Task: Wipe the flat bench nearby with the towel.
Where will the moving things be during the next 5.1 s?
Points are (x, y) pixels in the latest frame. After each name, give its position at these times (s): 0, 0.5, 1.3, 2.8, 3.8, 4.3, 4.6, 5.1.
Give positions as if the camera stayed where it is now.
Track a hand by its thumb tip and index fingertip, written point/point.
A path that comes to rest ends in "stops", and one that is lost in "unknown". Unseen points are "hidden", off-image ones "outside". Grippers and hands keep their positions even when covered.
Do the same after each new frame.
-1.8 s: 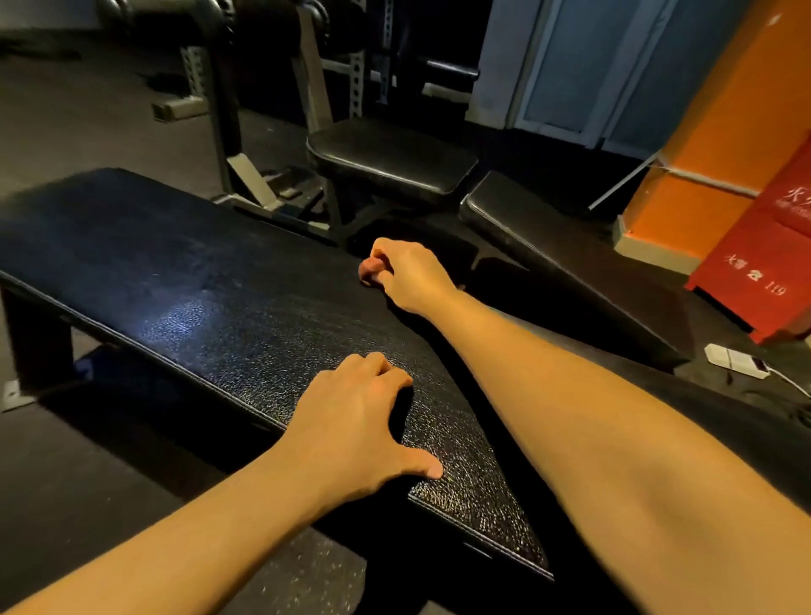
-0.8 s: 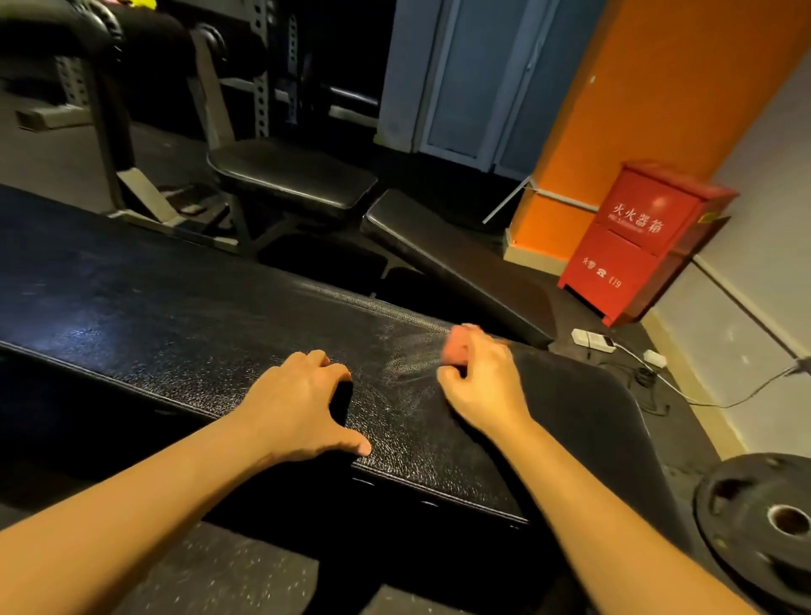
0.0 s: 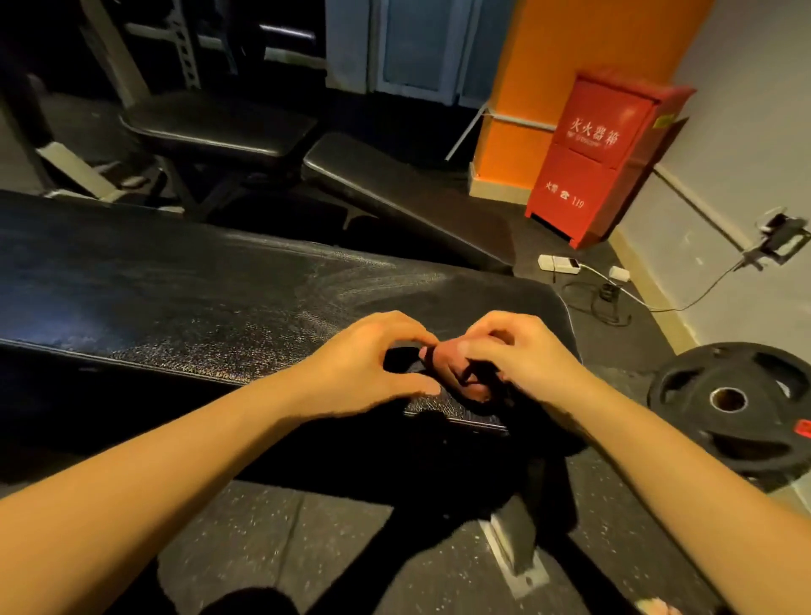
small reddish-pink towel: (456, 368) (437, 333) (399, 427) (505, 460) (297, 418) (241, 413) (314, 421) (334, 432)
left hand: (440, 386)/(442, 348) (455, 327)/(442, 313) (399, 435)/(411, 407) (488, 448)/(481, 440) (273, 409)/(273, 400) (245, 413)/(241, 404) (300, 413)/(293, 404) (330, 425)/(324, 413)
right hand: (456, 348)/(461, 350) (476, 326)/(441, 325) (458, 378)/(446, 358) (484, 382)/(459, 359) (414, 368)/(399, 359) (373, 361)/(360, 350) (374, 366)/(357, 346) (394, 371)/(372, 342)

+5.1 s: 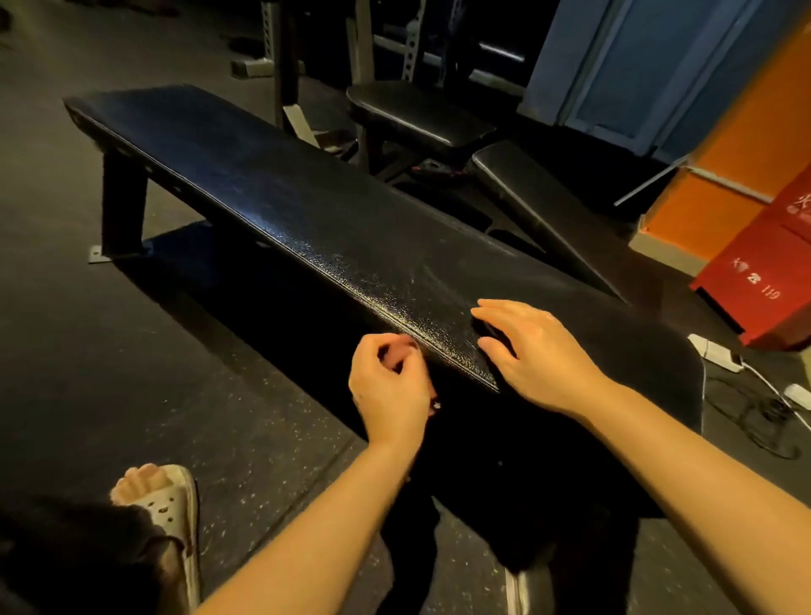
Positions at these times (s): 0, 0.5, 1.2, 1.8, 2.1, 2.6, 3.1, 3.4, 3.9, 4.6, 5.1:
small reddish-pink towel: (408, 363) (477, 405) (387, 335) (593, 488) (511, 418) (496, 418) (287, 277) (244, 238) (265, 260) (265, 258) (243, 248)
left hand: (407, 356)/(406, 342) (471, 388)/(470, 378) (389, 354)/(377, 327) (585, 495)/(580, 471) (512, 422)/(498, 417) (493, 411)/(479, 400) (298, 276)/(293, 262) (247, 240)/(243, 229) (259, 254)/(258, 244) (254, 261)/(252, 244) (230, 241)/(225, 226)
right hand: (482, 335)/(472, 305) (522, 361)/(512, 329) (526, 363)/(517, 336) (571, 386)/(554, 355) (571, 383)/(555, 354) (530, 345)/(516, 327) (379, 275)/(371, 258) (344, 250)/(350, 242) (344, 246)/(349, 238) (342, 244)/(347, 240) (329, 226)/(329, 227)

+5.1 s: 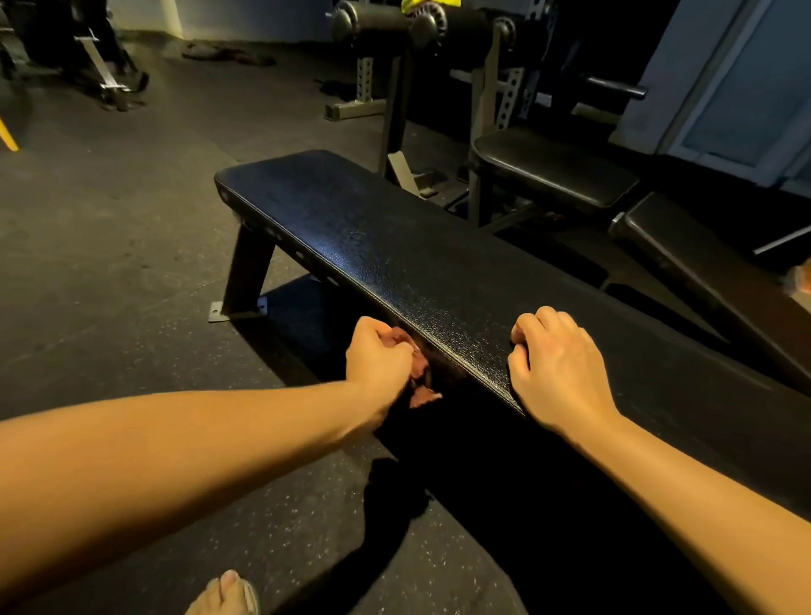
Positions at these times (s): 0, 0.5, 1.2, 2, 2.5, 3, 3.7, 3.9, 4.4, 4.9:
small reddish-pink towel: (413, 364) (357, 316) (415, 370) (315, 279) (323, 288) (327, 295) (246, 223) (295, 268) (258, 239) (244, 226)
left hand: (397, 353)/(396, 337) (350, 319)/(349, 303) (405, 346)/(396, 337) (309, 270)/(310, 258) (312, 273)/(310, 265) (319, 278)/(317, 268) (237, 215)/(241, 206) (288, 254)/(287, 244) (256, 231)/(257, 218) (239, 219)/(242, 206)
right hand: (522, 344)/(519, 343) (489, 326)/(486, 320) (434, 292)/(432, 289) (355, 247)/(351, 244) (335, 227)/(334, 225) (336, 232)/(332, 226) (317, 217)/(316, 214) (313, 219)/(312, 208) (311, 217)/(309, 209) (309, 214)/(310, 210)

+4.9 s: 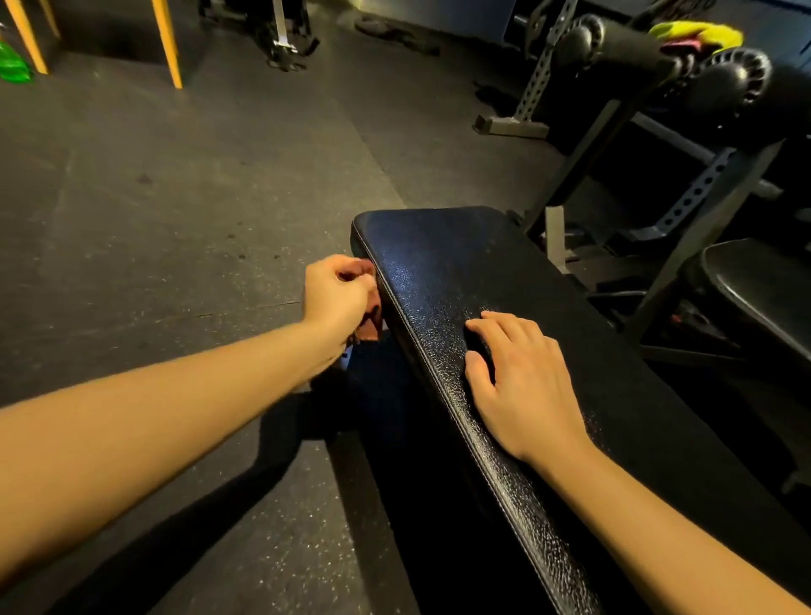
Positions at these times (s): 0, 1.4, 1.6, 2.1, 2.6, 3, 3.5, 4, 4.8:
small reddish-pink towel: (367, 304) (393, 341) (425, 440) (434, 472) (436, 467) (456, 511) outside (439, 431) (541, 466)
left hand: (364, 291)/(375, 278) (390, 366)/(391, 327) (412, 470)/(418, 425) (444, 477)/(430, 450) (445, 448)/(434, 427) (450, 506)/(461, 492) outside/(540, 611) (442, 440)/(435, 427) (532, 500)/(548, 446)
right hand: (474, 350)/(470, 328) (475, 350)/(472, 330) (476, 350)/(474, 330) (474, 348)/(472, 329) (475, 346)/(474, 328) (476, 346)/(474, 328) (506, 399)/(495, 376) (645, 586)/(619, 530) (656, 598)/(638, 560)

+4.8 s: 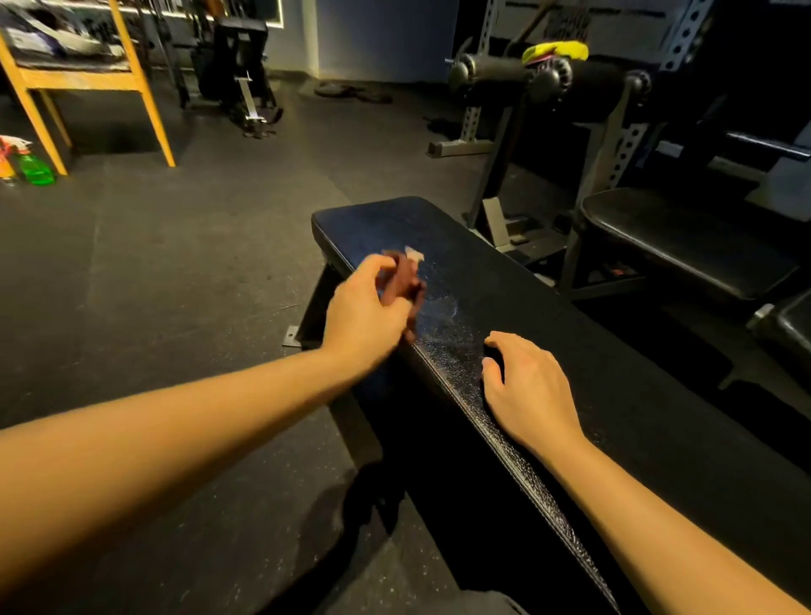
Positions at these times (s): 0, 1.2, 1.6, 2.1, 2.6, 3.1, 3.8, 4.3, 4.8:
small reddish-pink towel: (404, 289) (480, 343) (477, 454) (480, 443) (532, 507) outside hidden hidden hidden
left hand: (403, 308)/(406, 279) (468, 345)/(487, 344) (456, 453)/(483, 458) (489, 456)/(481, 417) (532, 500)/(522, 472) outside unknown
right hand: (489, 358)/(486, 350) (514, 357)/(500, 358) (588, 421)/(565, 420) (602, 522)/(589, 498) (594, 527)/(588, 501) (725, 588)/(666, 552) unknown

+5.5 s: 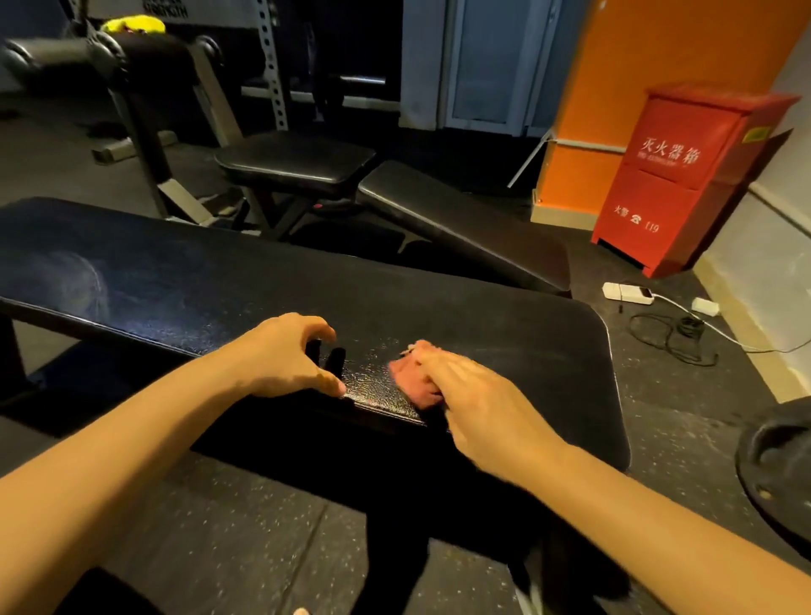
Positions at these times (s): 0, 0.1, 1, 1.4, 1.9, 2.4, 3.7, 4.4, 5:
small reddish-pink towel: (416, 377) (466, 332) (533, 409) (688, 458) (632, 436) (629, 421) (638, 409) (651, 463) (648, 391)
left hand: (346, 388)/(333, 337) (338, 412)/(325, 333) (455, 437)/(429, 360) (609, 454)/(584, 371) (620, 448)/(588, 363) (625, 452)/(586, 360) (596, 396)/(594, 362) (584, 395)/(579, 358) (589, 388)/(574, 349)
right hand: (458, 396)/(426, 380) (489, 354)/(477, 341) (571, 452)/(534, 439) (698, 468)/(694, 458) (624, 410)/(625, 400) (621, 404)/(623, 412) (632, 380)/(644, 385) (656, 450)/(655, 447) (649, 402)/(664, 401)

